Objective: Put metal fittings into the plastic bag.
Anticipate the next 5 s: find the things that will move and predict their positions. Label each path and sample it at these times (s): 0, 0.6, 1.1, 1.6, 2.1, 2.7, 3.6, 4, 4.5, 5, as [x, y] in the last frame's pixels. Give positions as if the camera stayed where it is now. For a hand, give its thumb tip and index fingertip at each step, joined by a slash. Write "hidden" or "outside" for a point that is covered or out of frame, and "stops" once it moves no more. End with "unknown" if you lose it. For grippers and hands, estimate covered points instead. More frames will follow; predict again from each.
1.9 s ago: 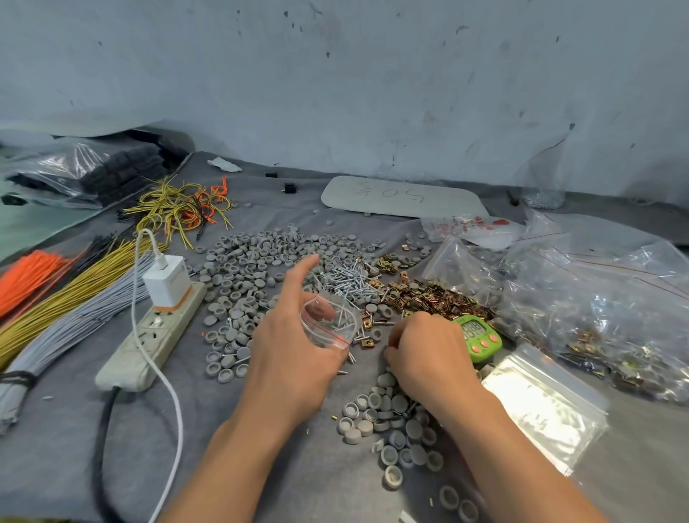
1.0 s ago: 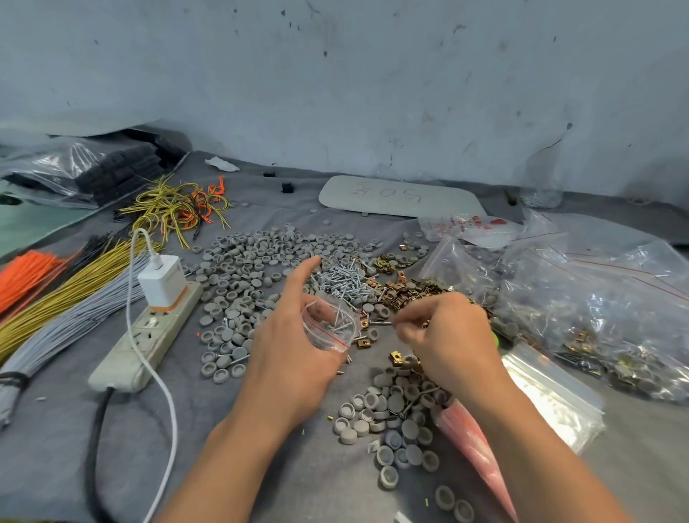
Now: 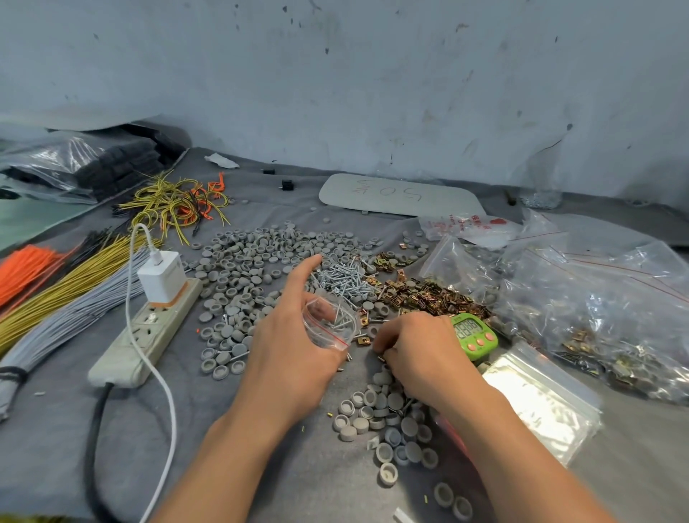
small clear zip bag with hardware: [329, 322] [330, 322] [331, 322] [347, 331] [321, 327] [294, 315] [284, 316] [289, 328] [302, 316] [331, 327]
bunch of brass metal fittings: hidden [386, 320] [376, 314] [383, 314] [345, 369] [338, 361] [326, 348] [320, 337] [329, 335] [389, 318]
left hand: [341, 349]/[325, 254] [339, 351]/[324, 255] [343, 348]/[328, 255] [373, 349]/[351, 248] [349, 308]/[296, 250] [296, 291]/[303, 243] [267, 281]/[296, 240] [271, 278]/[291, 246] [315, 301]/[317, 288] [332, 336]/[327, 266]
right hand: [394, 351]/[372, 354] [393, 322]/[380, 320] [375, 326]/[370, 316] [363, 322]/[382, 315] [352, 380]/[328, 353] [344, 369]/[329, 370] [317, 370]/[328, 361] [326, 358]/[333, 369] [340, 346]/[330, 347] [374, 331]/[368, 309]

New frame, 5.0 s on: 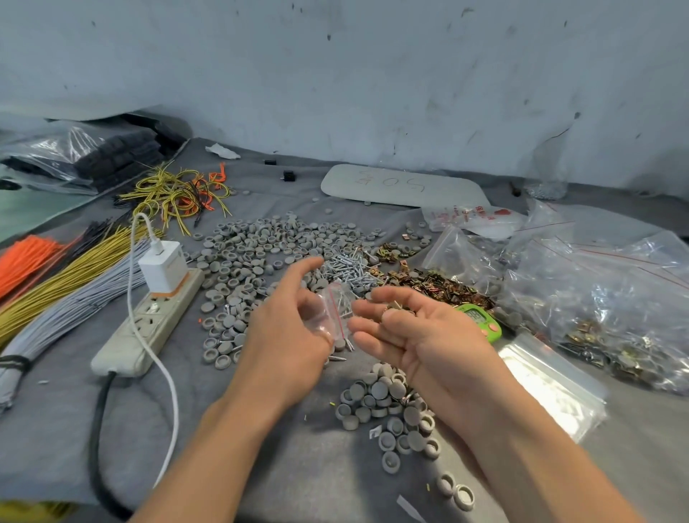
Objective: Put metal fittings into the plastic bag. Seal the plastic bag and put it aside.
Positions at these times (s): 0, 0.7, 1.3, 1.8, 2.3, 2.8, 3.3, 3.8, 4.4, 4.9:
small clear zip bag with hardware: [333, 317] [344, 327] [302, 293] [316, 295] [303, 302] [318, 299] [330, 314] [343, 320] [334, 331] [343, 335]
brass metal fitting: hidden hidden hidden hidden hidden [353, 312] [371, 296] hidden hidden hidden
left hand: [334, 326]/[328, 255] [354, 346]/[355, 265] [326, 298]/[304, 253] [342, 306]/[318, 248] [326, 305]/[303, 251] [340, 313]/[321, 256] [339, 332]/[348, 269] [367, 335]/[362, 270] [339, 292]/[339, 267] [321, 291]/[317, 288]
right hand: [377, 321]/[371, 299] [356, 319]/[339, 309] [427, 332]/[403, 331] [365, 330]/[354, 325] [369, 294]/[360, 308] [355, 314]/[349, 300] [372, 296]/[364, 294] [353, 307]/[348, 301] [357, 304]/[359, 292] [368, 293]/[369, 301]

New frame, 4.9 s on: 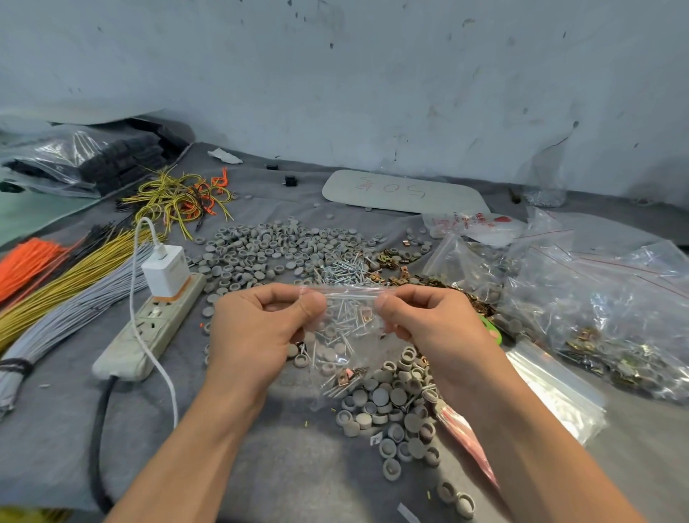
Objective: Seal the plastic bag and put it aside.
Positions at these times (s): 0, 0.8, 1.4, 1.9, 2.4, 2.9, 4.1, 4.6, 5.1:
small clear zip bag with hardware: [344, 341] [341, 338] [335, 341] stops
left hand: [324, 297]/[320, 294] [330, 301]/[329, 292] [346, 306]/[347, 298] [345, 305]/[343, 297] [339, 303]/[338, 303] [340, 302]/[338, 302] [344, 310]/[343, 300] [342, 309]/[341, 304] [333, 285]/[341, 301]
right hand: [370, 300]/[371, 307] [366, 313]/[366, 320] [351, 311]/[351, 313] [349, 308]/[357, 321] [351, 297]/[359, 323] [354, 302]/[356, 315] [342, 308]/[350, 312] [339, 308]/[346, 311] [349, 303]/[351, 315]

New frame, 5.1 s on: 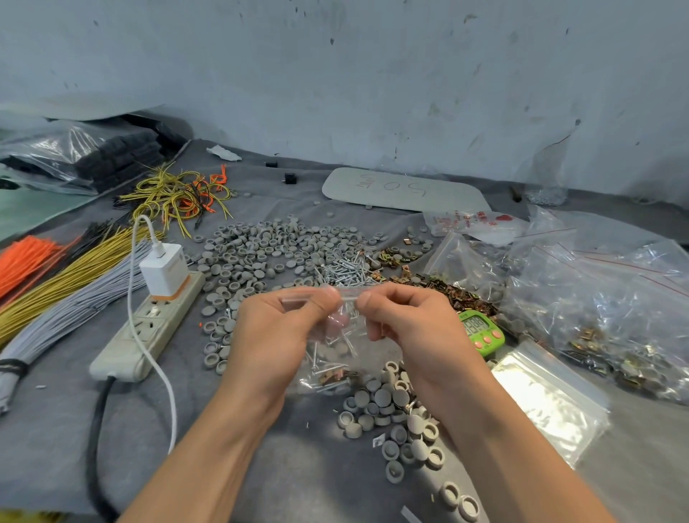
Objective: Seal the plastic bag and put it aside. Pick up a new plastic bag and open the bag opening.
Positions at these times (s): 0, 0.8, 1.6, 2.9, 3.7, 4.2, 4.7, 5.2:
small clear zip bag with hardware: [335, 341] [346, 330] [533, 320] hidden hidden hidden hidden hidden
small clear zip bag: hidden hidden hidden [515, 404] [531, 411] [574, 352] [543, 312] [449, 334]
left hand: [335, 285]/[344, 301] [325, 274]/[337, 287] [532, 293]/[515, 267] [458, 392]/[483, 377] [510, 414]/[518, 378] [536, 424]/[551, 413] [530, 408]/[531, 396] [460, 353]/[453, 332]
right hand: [352, 303]/[353, 315] [346, 331]/[343, 314] [544, 309]/[543, 310] [536, 424]/[515, 395] [565, 390]/[548, 386] [598, 344]/[586, 348] [552, 351]/[567, 308] [477, 309]/[475, 310]

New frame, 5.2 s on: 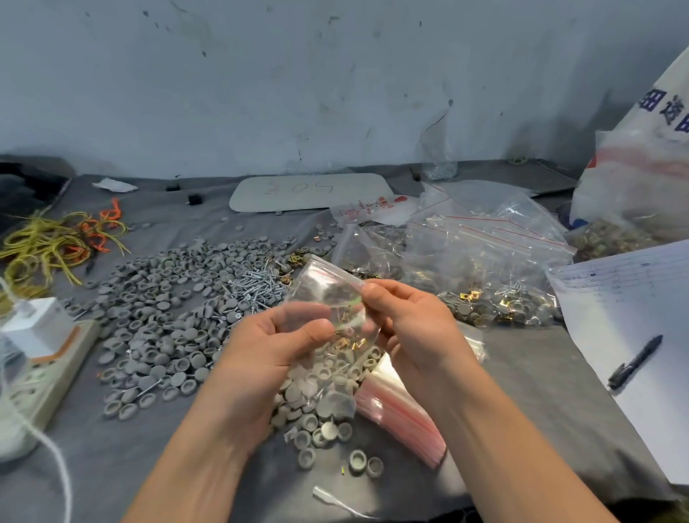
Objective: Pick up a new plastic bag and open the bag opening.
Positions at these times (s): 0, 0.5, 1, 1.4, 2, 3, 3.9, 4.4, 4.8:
small clear zip bag: [332, 320] [282, 319] [278, 386] [256, 317] [214, 330] [240, 375] [242, 366] [248, 321] [230, 325]
left hand: [334, 335]/[333, 317] [279, 314]/[264, 346] [250, 369]/[256, 346] [219, 342]/[216, 338] [240, 374]/[262, 349] [241, 338]/[228, 350] [250, 356]/[256, 350] [249, 319]/[241, 303] [205, 331]/[202, 295]
right hand: [358, 291]/[354, 293] [305, 299]/[314, 282] [278, 369]/[245, 298] [310, 291]/[318, 302] [223, 330]/[238, 347] [238, 322]/[247, 354] [255, 341]/[265, 360] [268, 313]/[277, 337] [248, 323]/[262, 346]

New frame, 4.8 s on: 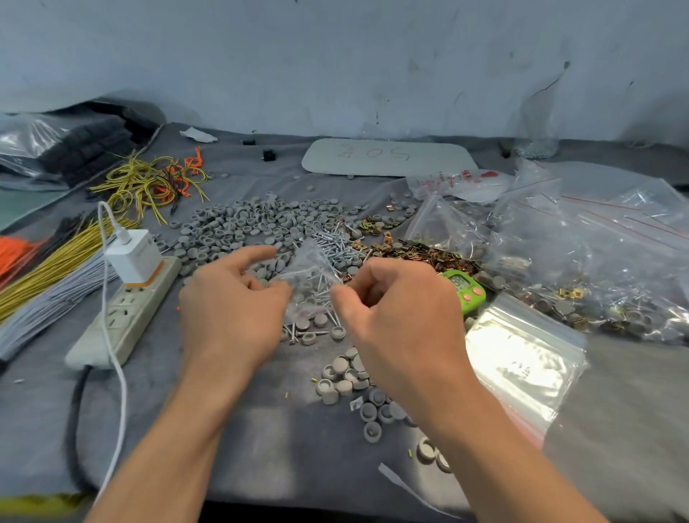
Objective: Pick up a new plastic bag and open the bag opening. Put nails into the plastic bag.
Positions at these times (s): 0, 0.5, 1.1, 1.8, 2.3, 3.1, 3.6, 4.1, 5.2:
small clear zip bag: [308, 280] [328, 279] [287, 236] [344, 313] [299, 300] [315, 332] [335, 333] [292, 283] [317, 305]
silver nails: hidden hidden hidden hidden hidden hidden [329, 298] hidden [321, 274]
left hand: [280, 283]/[280, 246] [332, 280]/[336, 246] [323, 294]/[337, 259] [333, 351]/[359, 269] [314, 309]/[308, 261] [287, 361]/[311, 239] [325, 360]/[349, 271] [322, 307]/[294, 265] [330, 334]/[323, 283]
right hand: [329, 281]/[341, 307] [335, 302]/[311, 279] [318, 284]/[314, 252] [339, 306]/[317, 309] [380, 305]/[371, 289] [383, 311]/[366, 309] [328, 307]/[312, 307] [368, 305]/[358, 298] [327, 291]/[320, 271]

